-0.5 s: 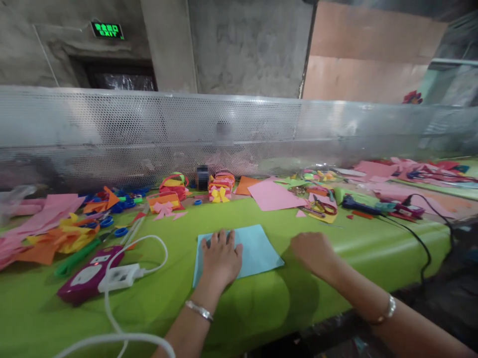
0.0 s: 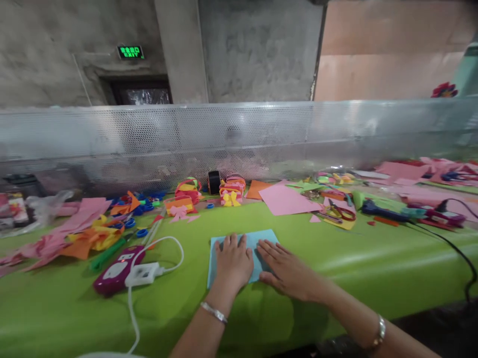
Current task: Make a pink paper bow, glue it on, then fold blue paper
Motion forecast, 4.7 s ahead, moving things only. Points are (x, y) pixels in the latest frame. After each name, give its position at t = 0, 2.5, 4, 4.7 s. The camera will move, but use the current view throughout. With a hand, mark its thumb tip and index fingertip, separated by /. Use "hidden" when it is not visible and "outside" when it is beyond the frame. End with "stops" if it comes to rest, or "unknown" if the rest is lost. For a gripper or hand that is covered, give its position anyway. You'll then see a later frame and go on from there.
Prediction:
light blue paper sheet: (245, 257) (276, 322) (274, 336) (300, 318)
left hand: (248, 248)/(244, 236) (234, 295)/(231, 297) (240, 296)/(241, 307) (261, 319)/(265, 339)
right hand: (256, 277)/(254, 250) (290, 266)/(290, 280) (299, 270)/(296, 263) (291, 234)/(294, 247)

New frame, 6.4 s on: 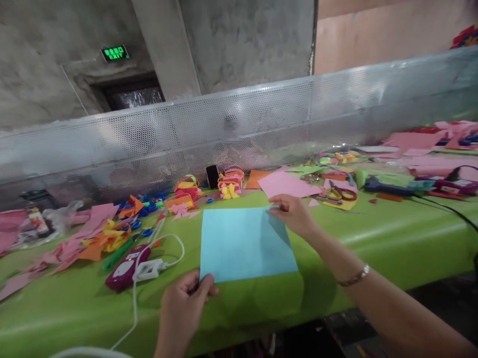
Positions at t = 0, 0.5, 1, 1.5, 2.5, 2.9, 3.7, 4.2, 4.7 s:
left hand: (216, 275)/(215, 282) (219, 259)/(198, 246) (233, 280)/(237, 277) (229, 272)/(229, 282) (225, 249)/(225, 259) (227, 248)/(223, 260) (227, 251)/(224, 259) (237, 251)/(245, 249) (228, 258)/(244, 250)
right hand: (271, 210)/(267, 203) (236, 259)/(234, 263) (258, 258)/(255, 264) (270, 258)/(273, 265) (268, 240)/(272, 247) (268, 239)/(271, 245) (275, 237)/(276, 237) (270, 238)/(260, 240) (296, 254)/(267, 243)

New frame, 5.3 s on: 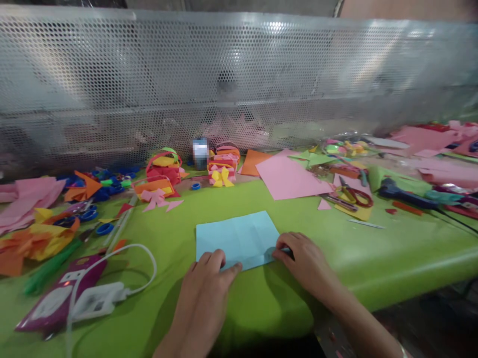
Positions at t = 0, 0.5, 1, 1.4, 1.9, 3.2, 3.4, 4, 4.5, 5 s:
light blue paper sheet: (238, 242) (238, 242) (239, 242) (239, 242) (240, 245) (242, 258) (246, 258) (251, 249) (250, 246) (249, 245)
left hand: (227, 273)/(240, 272) (268, 318)/(253, 264) (268, 326)/(253, 261) (267, 324)/(243, 266) (209, 324)/(195, 285) (245, 338)/(242, 289) (257, 346)/(254, 294) (266, 329)/(259, 290) (261, 323)/(257, 291) (259, 320)/(258, 294)
right hand: (277, 248)/(277, 252) (278, 254)/(261, 250) (332, 268)/(298, 248) (273, 291)/(259, 264) (272, 292)/(260, 264) (294, 301)/(280, 306) (291, 305)/(282, 313) (283, 276)/(286, 287) (277, 273)/(283, 286) (278, 272)/(284, 284)

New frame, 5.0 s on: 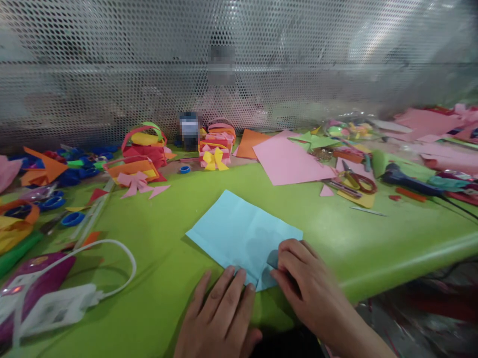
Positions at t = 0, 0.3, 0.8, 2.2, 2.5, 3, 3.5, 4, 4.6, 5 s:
left hand: (257, 323)/(254, 291) (270, 342)/(252, 286) (264, 330)/(259, 289) (238, 343)/(224, 292) (236, 294)/(239, 286) (276, 339)/(251, 295) (241, 271)/(242, 284) (243, 265)/(241, 277) stops
right hand: (277, 267)/(283, 280) (277, 267)/(284, 280) (281, 265)/(272, 261) (288, 262)/(275, 245) (275, 293)/(255, 279) (279, 292)/(260, 278) (279, 296)/(260, 284) (280, 295)/(262, 284) (279, 292)/(262, 283) (277, 292)/(256, 284)

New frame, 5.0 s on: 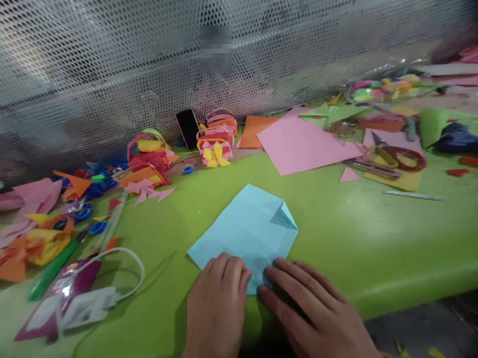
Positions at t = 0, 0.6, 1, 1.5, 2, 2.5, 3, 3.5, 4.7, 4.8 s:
light blue paper sheet: (245, 236) (245, 237) (246, 240) (249, 241) (244, 250) (232, 213) (234, 214) (224, 171) (212, 192) (212, 194)
left hand: (243, 270)/(244, 281) (244, 290)/(254, 283) (243, 335)/(242, 296) (241, 321)/(240, 292) (232, 329)/(229, 291) (209, 224)/(210, 207) (199, 211)/(190, 189) (152, 180)/(178, 182) (159, 193)/(161, 187) (161, 193)/(165, 188)
right hand: (279, 303)/(258, 290) (272, 315)/(259, 293) (271, 318)/(261, 295) (287, 329)/(265, 310) (295, 278)/(278, 268) (257, 195)/(243, 191) (256, 191)/(245, 181) (261, 144)/(254, 142) (265, 185)/(239, 178) (247, 223)/(223, 199)

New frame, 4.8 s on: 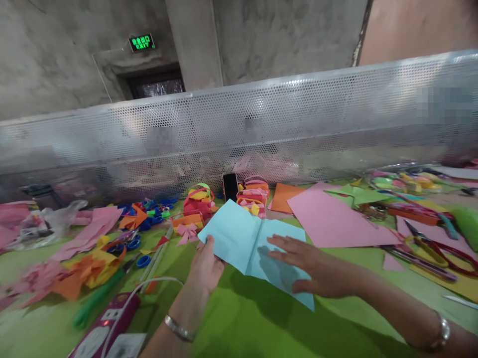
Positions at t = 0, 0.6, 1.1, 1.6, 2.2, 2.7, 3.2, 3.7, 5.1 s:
light blue paper sheet: (255, 248) (261, 249) (269, 247) (269, 251) (267, 248) (267, 257) (264, 256) (270, 273) (288, 310)
left hand: (214, 236)/(217, 232) (220, 238)/(226, 234) (266, 294)/(264, 245) (254, 273)/(260, 284) (247, 269)/(247, 263) (239, 273)/(242, 264) (267, 281)/(257, 247) (213, 257)/(228, 238) (250, 267)/(260, 258)
right hand: (292, 289)/(268, 255) (280, 285)/(262, 286) (302, 281)/(274, 282) (293, 284)/(285, 288) (294, 262)/(297, 265) (297, 263)/(301, 264) (284, 280)/(285, 261) (336, 288)/(325, 274) (296, 267)/(296, 268)

